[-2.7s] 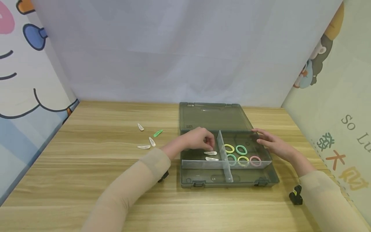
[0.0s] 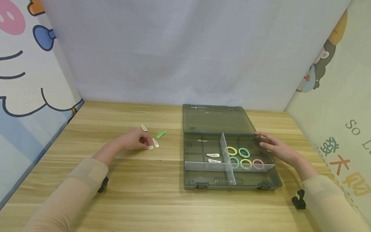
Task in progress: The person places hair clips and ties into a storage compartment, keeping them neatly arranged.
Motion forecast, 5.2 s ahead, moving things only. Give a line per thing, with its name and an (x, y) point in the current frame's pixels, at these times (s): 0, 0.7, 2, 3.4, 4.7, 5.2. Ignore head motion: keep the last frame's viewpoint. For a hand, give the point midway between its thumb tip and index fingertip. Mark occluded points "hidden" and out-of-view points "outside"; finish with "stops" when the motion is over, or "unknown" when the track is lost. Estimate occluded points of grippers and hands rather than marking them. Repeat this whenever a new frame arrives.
white hair clip: (149, 148) (150, 149) (166, 135) (207, 138) (214, 150) (213, 149)
left hand: (150, 145) (150, 146) (167, 134) (205, 136) (211, 148) (210, 148)

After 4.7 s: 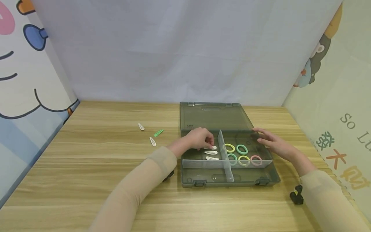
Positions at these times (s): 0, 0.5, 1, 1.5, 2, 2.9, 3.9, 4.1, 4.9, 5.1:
white hair clip: (153, 142) (153, 142) (153, 142) (153, 142) (153, 142) (153, 142) (154, 143) (154, 142) (158, 136) (160, 135)
left hand: (209, 146) (208, 145) (207, 143) (198, 140) (183, 138) (154, 138) (155, 141) (155, 140) (160, 135) (161, 134)

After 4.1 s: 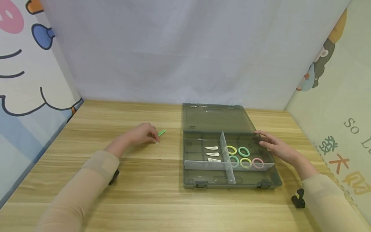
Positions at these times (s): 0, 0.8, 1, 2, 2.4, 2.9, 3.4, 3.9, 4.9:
white hair clip: (157, 142) (161, 136) (163, 135) (182, 134) (192, 138) (198, 144) (197, 153) (195, 158) (196, 159)
left hand: (157, 141) (162, 135) (164, 134) (183, 132) (193, 136) (199, 141) (199, 151) (196, 155) (196, 150)

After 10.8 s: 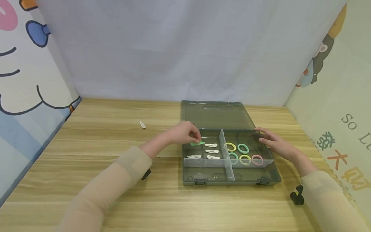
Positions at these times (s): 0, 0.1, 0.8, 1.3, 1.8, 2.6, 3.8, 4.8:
left hand: (197, 141) (197, 143) (194, 148) (193, 148) (192, 146) (182, 136) (148, 122) (146, 124)

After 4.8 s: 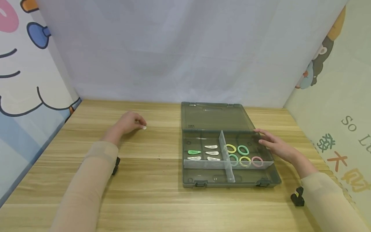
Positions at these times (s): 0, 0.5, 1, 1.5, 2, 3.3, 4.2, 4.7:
white hair clip: (143, 127) (144, 126) (147, 124) (153, 120) (161, 116) (194, 134) (196, 144) (195, 146)
left hand: (146, 126) (146, 125) (149, 122) (154, 118) (161, 115) (194, 132) (197, 142) (196, 145)

